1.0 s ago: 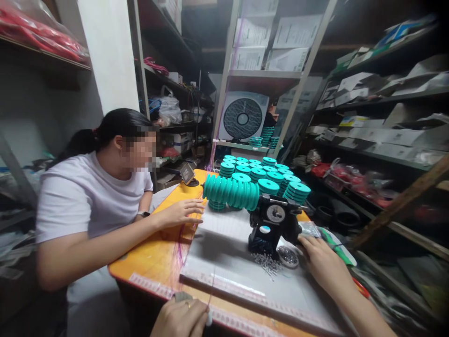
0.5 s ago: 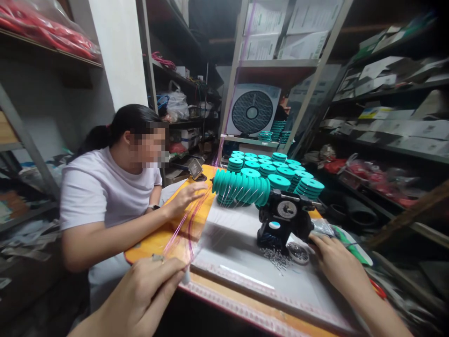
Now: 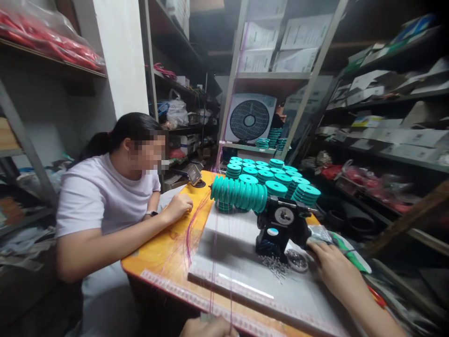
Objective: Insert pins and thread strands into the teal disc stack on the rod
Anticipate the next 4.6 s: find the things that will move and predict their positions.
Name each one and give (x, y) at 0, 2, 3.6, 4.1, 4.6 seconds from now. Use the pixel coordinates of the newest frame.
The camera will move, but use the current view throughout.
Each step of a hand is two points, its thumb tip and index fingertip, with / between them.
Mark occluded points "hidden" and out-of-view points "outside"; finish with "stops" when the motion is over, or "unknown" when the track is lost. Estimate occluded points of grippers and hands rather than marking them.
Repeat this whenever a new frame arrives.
thin purple thread strands: (222, 262) (208, 255) (211, 248) (208, 245) (208, 244)
left hand: (234, 327)/(237, 328) (206, 224)/(194, 224) (198, 222)/(191, 225) (204, 226)/(201, 227) (205, 225)/(201, 225)

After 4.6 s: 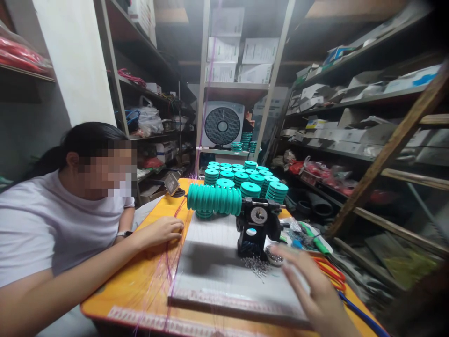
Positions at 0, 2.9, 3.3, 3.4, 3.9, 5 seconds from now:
black winder crank handle: (283, 227) (289, 225) (291, 237) (292, 242) (284, 241) (279, 208)
left hand: (185, 238)/(181, 238) (187, 231)/(185, 228) (190, 238)/(189, 237) (185, 231)/(178, 235) (193, 194)/(193, 195) (187, 178)/(188, 179)
right hand: (281, 269)/(271, 253) (307, 232)/(296, 224) unknown

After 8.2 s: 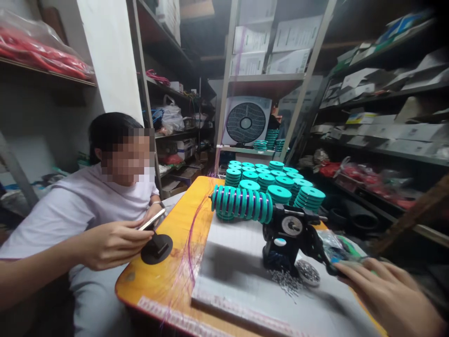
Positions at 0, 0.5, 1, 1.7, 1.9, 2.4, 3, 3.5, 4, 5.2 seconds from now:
black winder crank handle: (326, 263) (319, 257) (331, 236) (330, 234) (330, 234) (334, 234) (333, 225) (323, 220) (324, 227) (336, 265)
thin purple thread strands: (221, 262) (222, 265) (229, 272) (241, 283) (243, 293) (241, 308) (242, 322) (244, 282) (243, 246) (241, 206)
left hand: (133, 233)/(143, 243) (188, 257)/(195, 257) unknown
right hand: (346, 277)/(327, 268) (333, 263)/(320, 258) (353, 242)/(341, 231) (337, 230)/(338, 224) (338, 230)/(338, 223) (338, 232)/(335, 223) (341, 230)/(334, 221) (326, 224)/(322, 224) (335, 231)/(322, 222) (252, 239)/(237, 234)

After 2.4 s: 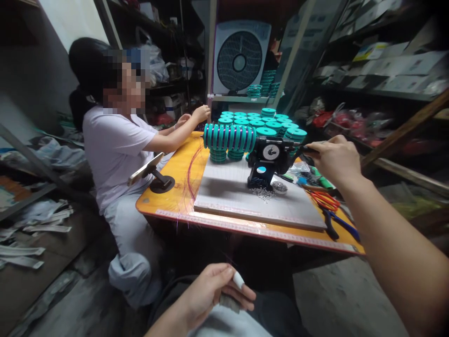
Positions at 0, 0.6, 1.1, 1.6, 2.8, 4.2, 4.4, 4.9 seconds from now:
black winder crank handle: (302, 152) (302, 146) (297, 146) (296, 151) (293, 160) stops
thin purple thread strands: (228, 201) (228, 207) (229, 183) (229, 161) (227, 132) (245, 114) (247, 116) (248, 118)
left hand: (236, 265)/(243, 288) (245, 275)/(246, 300) (240, 213)/(244, 232) (239, 174)/(240, 188) (226, 143)/(242, 130) (257, 96)/(260, 108) (260, 95)/(261, 109) (261, 99)/(265, 110)
right hand: (306, 152)/(306, 147) (308, 150)/(306, 146) (300, 150)/(297, 152) (305, 153)/(297, 149) (235, 153)/(224, 152) (245, 134)/(252, 121) (245, 139)/(257, 119) (249, 120)/(246, 122)

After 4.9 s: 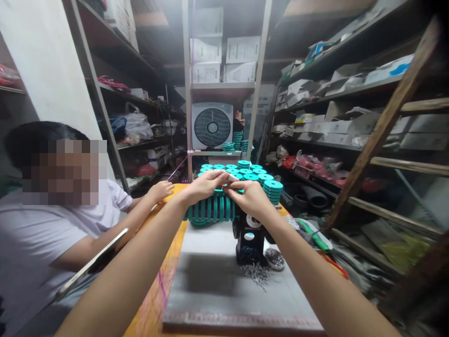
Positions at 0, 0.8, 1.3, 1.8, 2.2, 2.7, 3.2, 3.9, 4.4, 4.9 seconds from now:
thin purple thread strands: (224, 188) (219, 200) (217, 197) (219, 196) (220, 187) (218, 203) (220, 197) (222, 195) (222, 207) (218, 197)
left hand: (233, 175)/(240, 180) (229, 178)/(232, 187) (232, 176)/(232, 185) (231, 175)/(233, 184) (231, 176)/(229, 187) (230, 175)/(233, 184) (229, 176)/(233, 185) (231, 176)/(233, 185) (230, 175)/(233, 184) (229, 172)/(234, 180)
right hand: (226, 189)/(223, 190) (228, 214)/(229, 221) (222, 266)/(214, 273) (239, 219)/(227, 216) (224, 171)/(220, 177) (221, 236)/(215, 242) (250, 233)/(238, 219) (229, 196)/(226, 201) (228, 226)/(222, 227) (231, 245)/(222, 243)

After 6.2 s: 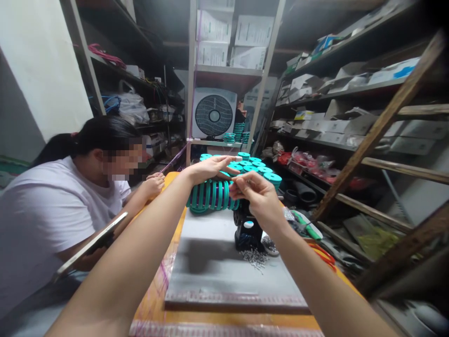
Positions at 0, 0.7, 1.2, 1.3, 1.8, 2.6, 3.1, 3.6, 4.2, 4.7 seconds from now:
thin purple thread strands: (228, 182) (225, 173) (221, 184) (219, 193) (217, 187) (213, 175) (212, 186) (213, 180) (211, 164) (210, 171)
left hand: (236, 157)/(243, 159) (231, 152)/(240, 154) (230, 151)/(240, 152) (231, 152)/(241, 155) (229, 151)/(239, 155) (225, 154)/(236, 157) (222, 153)/(233, 157) (217, 148)/(226, 158) (231, 120)/(230, 138) (228, 141)/(231, 154)
right hand: (237, 181)/(235, 187) (232, 179)/(227, 177) (228, 183)/(229, 188) (222, 203)/(222, 209) (219, 239)/(210, 234) (216, 174)/(213, 176) (216, 188)/(217, 195) (214, 228)/(205, 218) (222, 191)/(218, 178) (223, 188)/(218, 180)

